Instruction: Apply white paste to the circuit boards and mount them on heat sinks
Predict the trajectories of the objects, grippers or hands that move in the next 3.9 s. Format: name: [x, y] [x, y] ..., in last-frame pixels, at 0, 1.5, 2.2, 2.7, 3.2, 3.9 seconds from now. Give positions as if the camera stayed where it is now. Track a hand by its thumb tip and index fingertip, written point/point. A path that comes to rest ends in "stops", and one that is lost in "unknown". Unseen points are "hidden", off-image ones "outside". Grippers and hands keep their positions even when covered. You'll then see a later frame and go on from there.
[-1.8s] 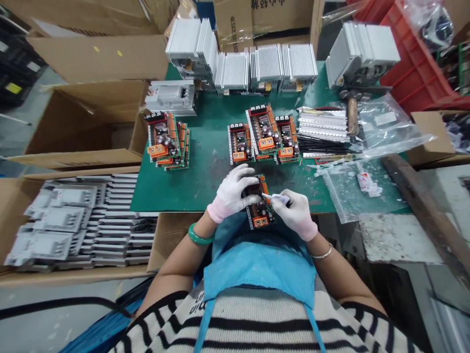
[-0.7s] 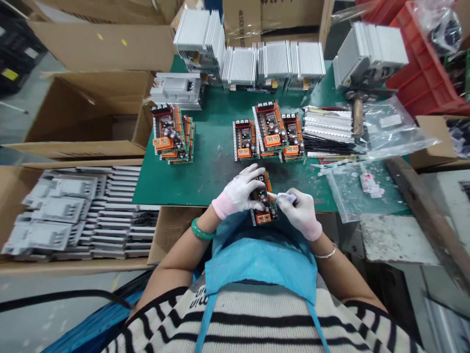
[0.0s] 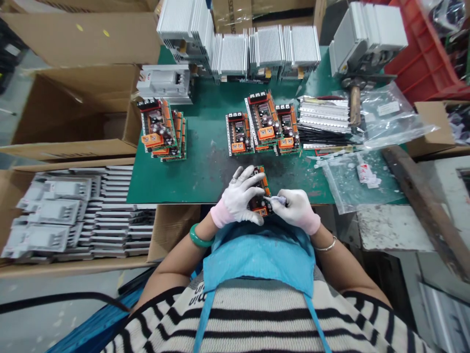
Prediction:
orange and green circuit board: [258, 192] [258, 186] [258, 186] [254, 187] [201, 136] [204, 132]
orange and green circuit board: [238, 133] [238, 133] [238, 133] [238, 133] [238, 133] [235, 149]
small squeezed white paste tube: [277, 200] [281, 216] [287, 211] [308, 197] [302, 178] [302, 176]
left hand: [264, 227]/[263, 193] [262, 210]/[254, 204] [262, 210]/[254, 204] [253, 212]/[247, 204] [199, 151]/[198, 144] [237, 171]/[233, 165]
right hand: [272, 200]/[282, 209] [276, 219]/[281, 225] [282, 212]/[284, 215] [304, 197]/[309, 202] [300, 176]/[299, 170] [302, 174]/[300, 169]

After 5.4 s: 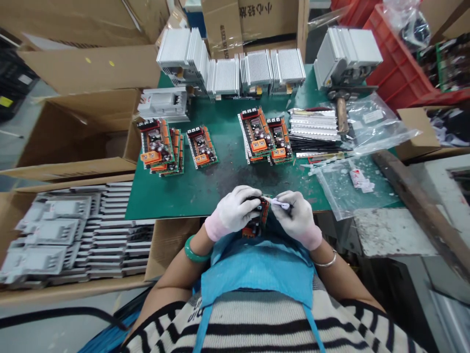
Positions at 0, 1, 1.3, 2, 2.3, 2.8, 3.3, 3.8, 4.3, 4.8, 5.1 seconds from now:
orange and green circuit board: [255, 217] [253, 203] [253, 203] [253, 204] [254, 203] [255, 201] [252, 201] [252, 201] [251, 199] [246, 194] [242, 189]
small squeezed white paste tube: [280, 204] [274, 197] [265, 198] [262, 196] [271, 200] [273, 207] [271, 205] [287, 222] [284, 221] [282, 217] [284, 210]
left hand: [258, 211]/[261, 206] [256, 207]/[253, 184] [256, 213]/[256, 189] [257, 214]/[254, 190] [257, 213]/[254, 190] [264, 235]/[262, 202] [261, 239]/[256, 203] [263, 232]/[256, 210] [260, 227]/[251, 219] [256, 225]/[247, 216] [250, 218]/[241, 209]
right hand: [272, 207]/[278, 205] [268, 200]/[265, 190] [262, 200]/[258, 192] [258, 198]/[255, 195] [266, 205]/[264, 197] [271, 209]/[268, 206] [268, 206]/[265, 204] [283, 222]/[281, 219] [282, 222]/[280, 220] [278, 219]/[278, 216] [284, 208]/[281, 207]

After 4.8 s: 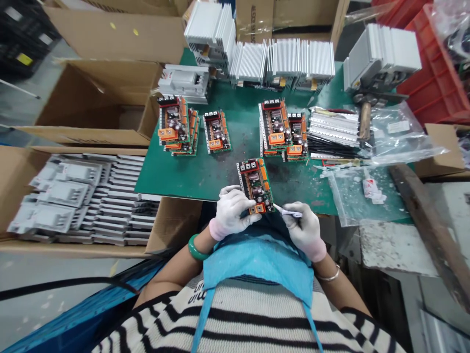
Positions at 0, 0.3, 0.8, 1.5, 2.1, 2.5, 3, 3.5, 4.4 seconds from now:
orange and green circuit board: [256, 185] [252, 179] [214, 127] stops
orange and green circuit board: [275, 124] [275, 124] [275, 124] [271, 125] [263, 170] [258, 204] [258, 204] [262, 201] [261, 193]
small squeezed white paste tube: [289, 213] [292, 206] [304, 187] [304, 184] [315, 182] [291, 197] [289, 202] [292, 193] [283, 177]
left hand: [263, 217]/[254, 207] [259, 209]/[249, 199] [213, 143]/[209, 134] [267, 121]/[263, 104] [268, 150]/[269, 144] [262, 197]/[266, 193] [262, 199]/[268, 195] [267, 191]/[269, 186] [263, 201]/[265, 182]
right hand: [285, 215]/[285, 211] [294, 205]/[289, 203] [302, 186]/[299, 185] [304, 184]/[301, 178] [313, 184]/[308, 176] [288, 199]/[284, 194] [283, 201]/[280, 200] [284, 196]/[286, 190] [277, 180]/[274, 170]

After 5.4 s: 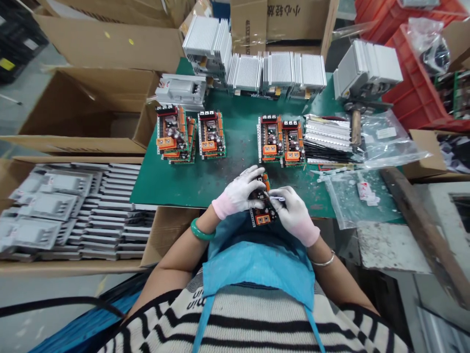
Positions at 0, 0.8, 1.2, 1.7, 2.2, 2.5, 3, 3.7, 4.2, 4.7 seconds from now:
small squeezed white paste tube: [276, 198] [271, 195] [282, 200] [286, 206] [278, 202] [278, 200] [286, 199] [287, 228] [290, 224] [293, 222]
left hand: [265, 210]/[264, 188] [266, 209]/[263, 189] [266, 208]/[264, 189] [270, 233]/[269, 200] [270, 234]/[268, 199] [269, 235]/[265, 201] [269, 229]/[266, 202] [271, 223]/[263, 215] stops
right hand: [273, 199]/[268, 196] [268, 197]/[263, 196] [276, 202]/[273, 196] [285, 210]/[280, 205] [276, 204]/[272, 204] [275, 204]/[271, 204] [283, 202]/[280, 201] [281, 229]/[278, 225] [285, 226]/[280, 224] [286, 224]/[284, 221]

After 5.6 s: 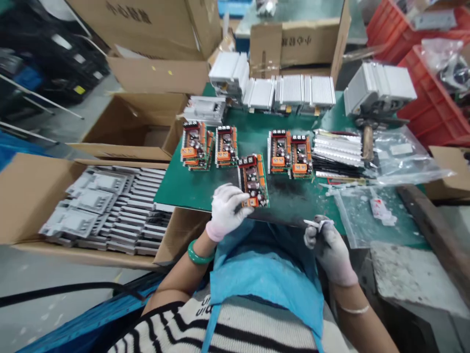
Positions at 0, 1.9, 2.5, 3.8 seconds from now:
orange and green circuit board: [253, 180] [224, 140] [224, 140] hidden
left hand: [254, 206]/[249, 197] [318, 232]/[313, 221] [321, 221]/[317, 217] [328, 222]/[319, 218]
right hand: [323, 222]/[314, 220] [309, 228]/[310, 225] [313, 224]/[314, 224] [425, 327]/[430, 319]

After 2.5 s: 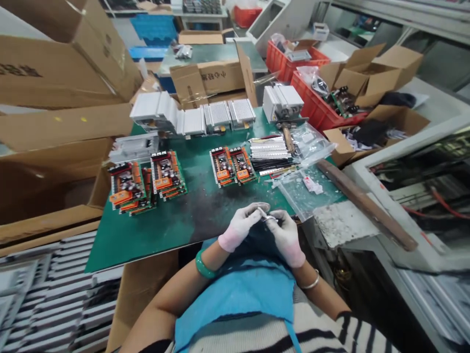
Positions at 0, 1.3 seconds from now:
left hand: [265, 213]/[267, 211] [277, 212]/[272, 211]
right hand: [266, 219]/[268, 218] [367, 259]/[369, 251]

